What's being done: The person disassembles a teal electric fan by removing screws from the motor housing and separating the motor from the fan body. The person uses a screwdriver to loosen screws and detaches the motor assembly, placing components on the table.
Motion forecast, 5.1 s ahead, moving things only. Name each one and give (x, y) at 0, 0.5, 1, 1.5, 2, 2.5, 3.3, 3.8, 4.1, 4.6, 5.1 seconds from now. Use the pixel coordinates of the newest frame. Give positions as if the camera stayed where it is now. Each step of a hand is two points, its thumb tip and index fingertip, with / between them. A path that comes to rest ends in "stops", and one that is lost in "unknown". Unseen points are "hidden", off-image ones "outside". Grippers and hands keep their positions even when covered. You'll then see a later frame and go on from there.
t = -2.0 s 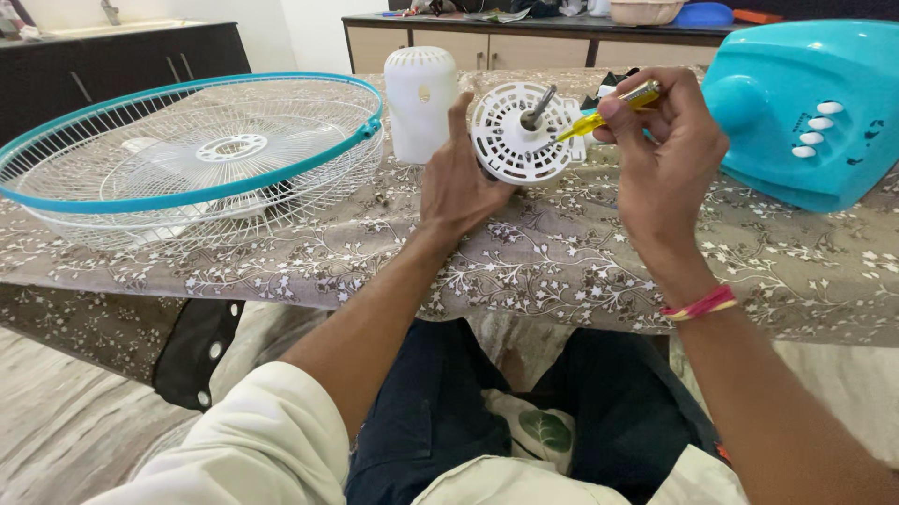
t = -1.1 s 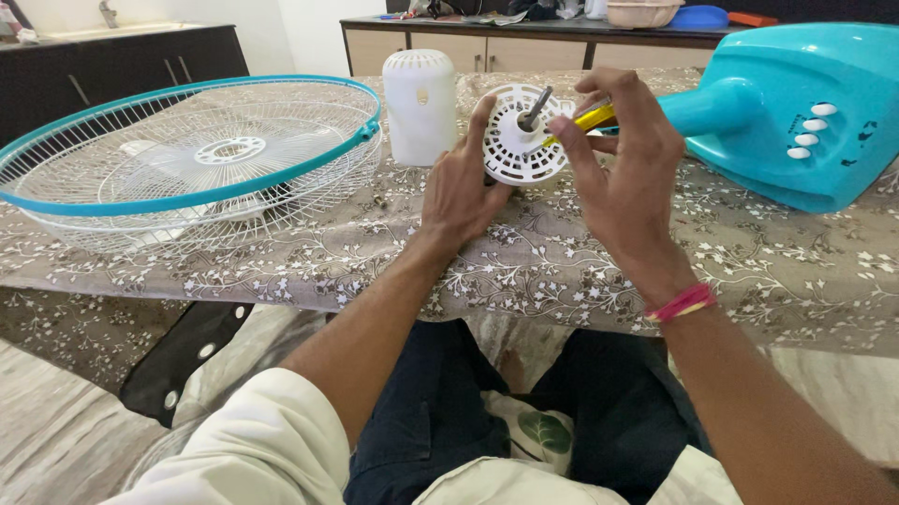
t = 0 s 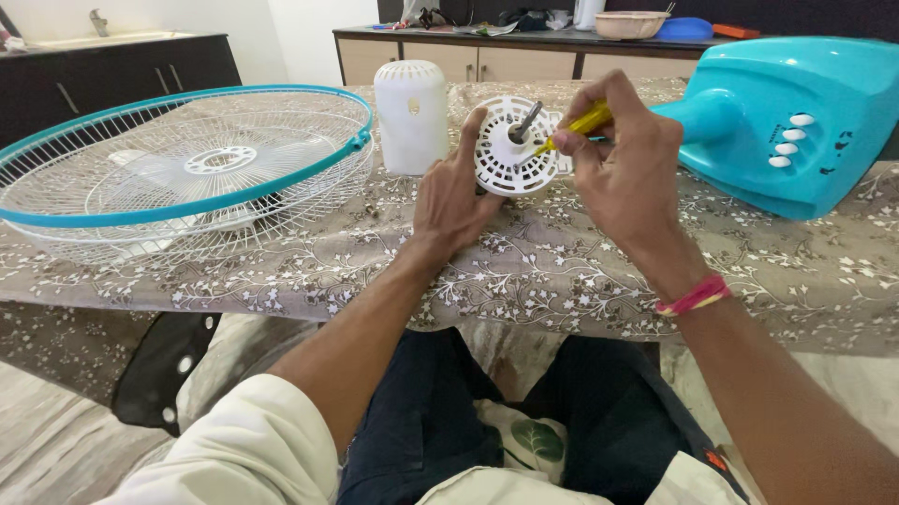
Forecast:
right hand: (553, 129)/(576, 113) (532, 129)/(547, 84) (541, 115)/(551, 83) (554, 124)/(570, 92) (543, 142)/(567, 88) (539, 140)/(553, 111) (566, 132)/(584, 88) (545, 129)/(587, 83) (562, 123)/(580, 96) (555, 115)/(576, 90) (554, 116)/(589, 86)

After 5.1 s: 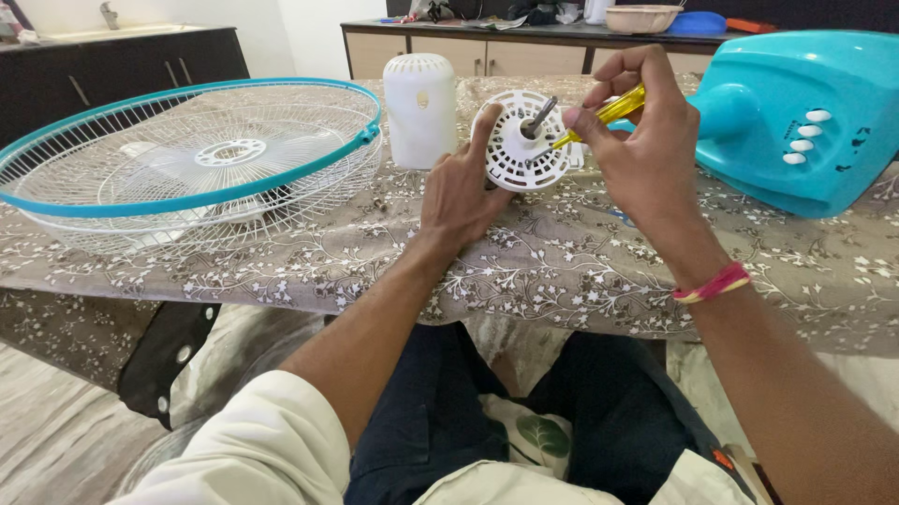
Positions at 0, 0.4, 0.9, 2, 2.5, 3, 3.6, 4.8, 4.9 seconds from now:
yellow-handled screwdriver: (589, 123) (590, 126) (619, 115) (565, 152) (569, 156) (389, 169) (426, 81) (542, 102) (541, 102)
left hand: (522, 176)/(494, 105) (517, 177)/(494, 104) (514, 176)/(492, 104) (513, 176)/(491, 106) (513, 178)/(492, 104) (512, 189)/(489, 142) (497, 195)/(488, 143) (506, 182)/(480, 90) (503, 183)/(480, 92)
right hand: (566, 109)/(603, 79) (571, 129)/(613, 69) (605, 111)/(630, 59) (526, 165)/(540, 164) (529, 157)/(536, 149) (397, 184)/(388, 177) (401, 117)/(399, 95) (542, 86)/(557, 55) (540, 88)/(555, 57)

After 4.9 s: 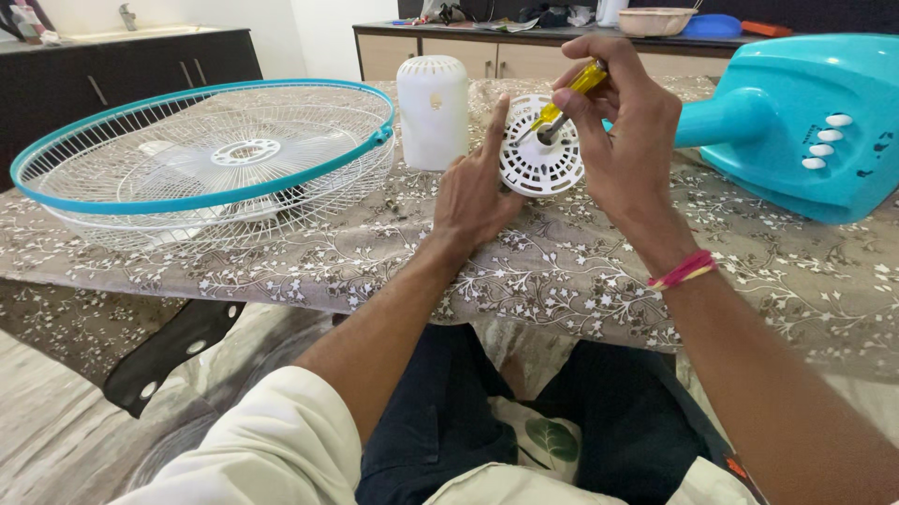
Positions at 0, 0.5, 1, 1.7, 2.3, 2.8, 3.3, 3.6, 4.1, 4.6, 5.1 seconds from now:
right hand: (558, 90)/(573, 59) (532, 98)/(551, 51) (543, 104)/(559, 58) (532, 104)/(565, 80) (525, 101)/(548, 33) (524, 103)/(546, 49) (539, 97)/(544, 40) (563, 103)/(565, 69) (556, 107)/(560, 75) (562, 106)/(561, 58) (564, 99)/(558, 71)

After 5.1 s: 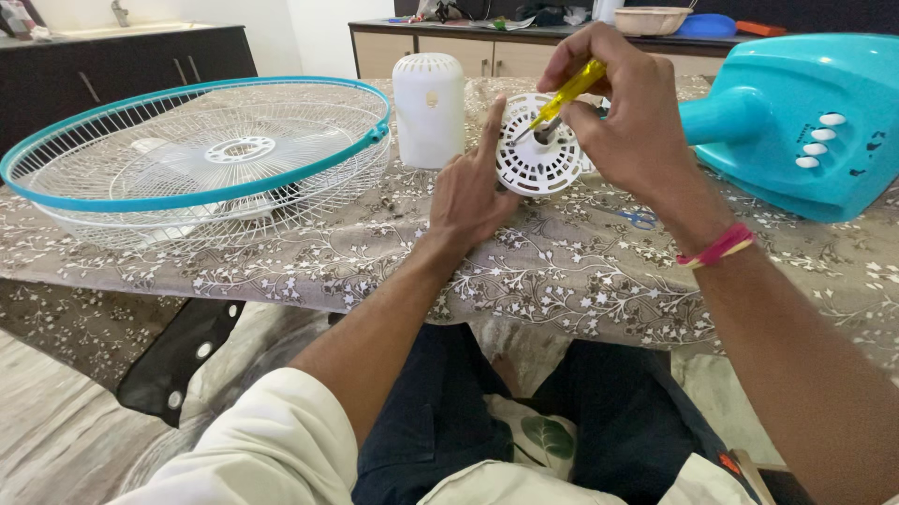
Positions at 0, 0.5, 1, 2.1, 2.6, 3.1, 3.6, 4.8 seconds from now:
yellow-handled screwdriver: (559, 100) (553, 106) (556, 92) (549, 99) (540, 106) (534, 108) (532, 115) (458, 132)
left hand: (514, 180)/(490, 92) (514, 182)/(492, 92) (522, 177)/(494, 92) (524, 179)/(487, 96) (522, 176)/(480, 99) (522, 176)/(479, 101) (525, 175)/(478, 103) (518, 176)/(499, 136)
right hand: (563, 96)/(558, 67) (558, 104)/(553, 73) (542, 90)/(554, 47) (520, 130)/(528, 115) (515, 150)/(532, 117) (526, 147)/(517, 132) (519, 148)/(525, 133) (440, 145)/(448, 140)

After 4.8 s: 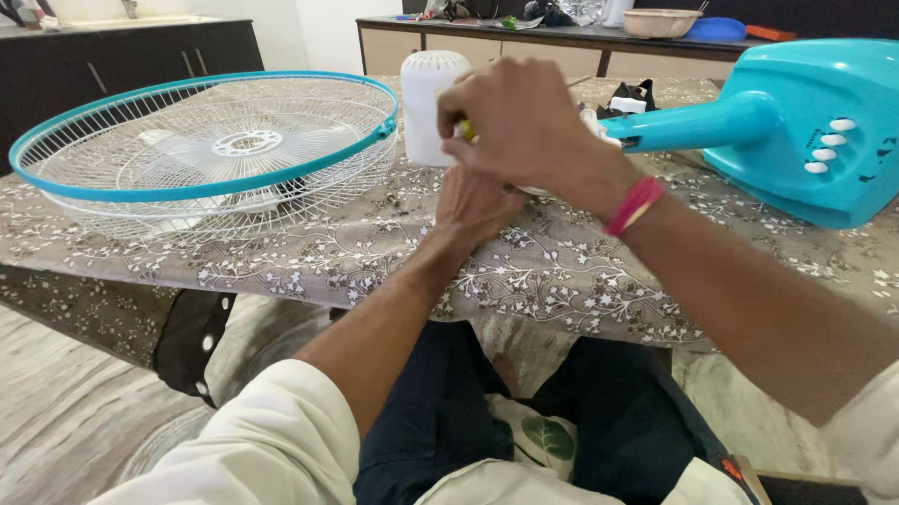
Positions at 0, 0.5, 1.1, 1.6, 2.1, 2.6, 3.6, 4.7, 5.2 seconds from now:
yellow-handled screwdriver: (469, 130) (421, 162) (616, 68) (616, 75) (599, 84) (601, 84) (597, 84) (600, 88) (600, 77)
left hand: (528, 177)/(510, 136) (530, 181)/(503, 112) (537, 175)/(500, 93) (530, 180)/(534, 104) (527, 184)/(531, 104) (533, 178)/(496, 102) (531, 173)/(497, 98) (528, 185)/(536, 109) (535, 177)/(529, 107)
right hand: (452, 144)/(459, 138) (420, 172)/(411, 157) (644, 2)/(636, 42) (633, 36)/(637, 49) (593, 65)/(612, 71) (605, 83)/(616, 51) (582, 83)/(612, 63) (605, 84)/(597, 59) (589, 81)/(608, 55)

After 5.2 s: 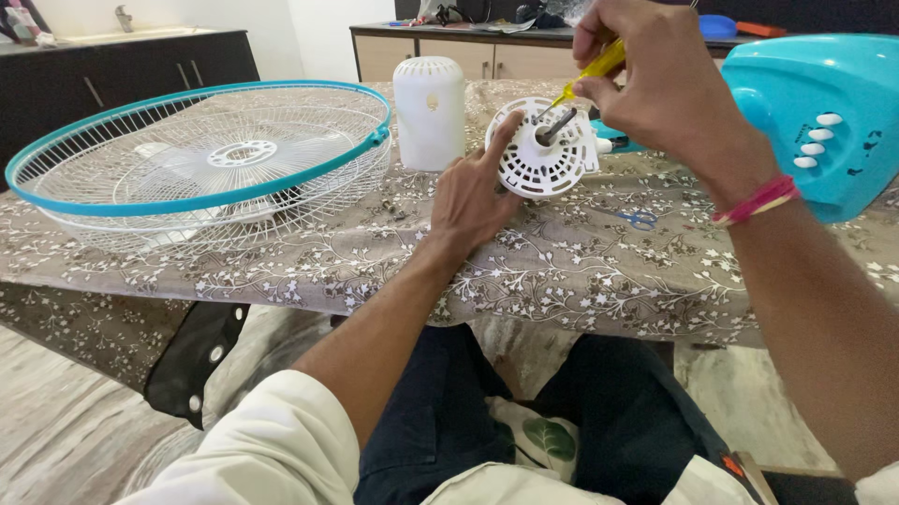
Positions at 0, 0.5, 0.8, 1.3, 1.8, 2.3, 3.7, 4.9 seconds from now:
left hand: (524, 180)/(515, 110) (521, 183)/(516, 110) (523, 180)/(496, 102) (525, 183)/(522, 114) (521, 181)/(529, 123) (517, 186)/(526, 119) (517, 187)/(498, 112) (516, 186)/(505, 107)
right hand: (572, 84)/(589, 58) (573, 80)/(592, 68) (573, 91)/(581, 61) (575, 86)/(582, 65) (581, 77)/(592, 56) (587, 82)/(585, 67) (539, 112)/(564, 94) (538, 120)/(540, 103)

